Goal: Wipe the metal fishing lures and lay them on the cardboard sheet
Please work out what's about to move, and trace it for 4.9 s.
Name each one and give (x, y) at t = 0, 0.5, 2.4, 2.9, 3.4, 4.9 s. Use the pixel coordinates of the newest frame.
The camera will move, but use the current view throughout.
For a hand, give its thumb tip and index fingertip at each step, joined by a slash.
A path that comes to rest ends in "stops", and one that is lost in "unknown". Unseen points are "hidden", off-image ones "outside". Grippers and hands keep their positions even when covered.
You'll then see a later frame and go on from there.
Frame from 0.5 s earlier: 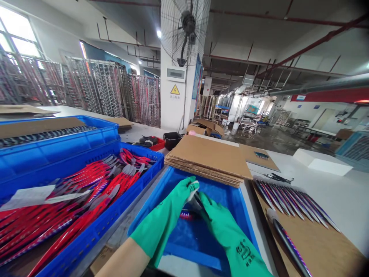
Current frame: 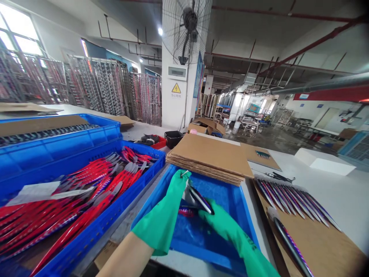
red and purple metal fishing lure: (201, 200) (198, 196) (292, 192) (302, 239) hidden (316, 256)
red and purple metal fishing lure: (186, 212) (186, 212) hidden hidden hidden (221, 208)
white wiping cloth: (187, 194) (187, 190) (215, 215) (214, 211) (214, 211) (215, 195)
left hand: (190, 173)/(188, 175) (189, 176)/(187, 175) (222, 212)/(219, 196) unknown
right hand: (200, 212)/(200, 199) (214, 209)/(205, 193) (267, 190)/(270, 184) (290, 228)/(291, 222) (279, 210)/(289, 204) (220, 218)/(219, 202)

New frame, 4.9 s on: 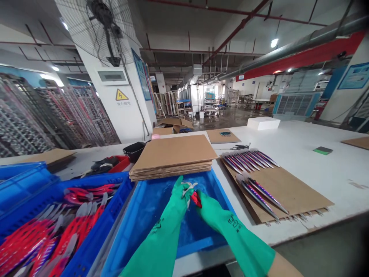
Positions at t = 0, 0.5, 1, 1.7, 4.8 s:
red and purple metal fishing lure: (196, 199) (193, 202) (193, 200) (194, 203) (208, 187)
white wiping cloth: (189, 190) (185, 193) (181, 193) hidden (201, 206)
left hand: (189, 187)/(187, 184) (186, 189)/(185, 189) (182, 184)/(180, 181) unknown
right hand: (200, 207)/(196, 194) (201, 210)/(195, 194) (194, 211)/(190, 195) (202, 207)/(194, 193) (219, 163)/(215, 164)

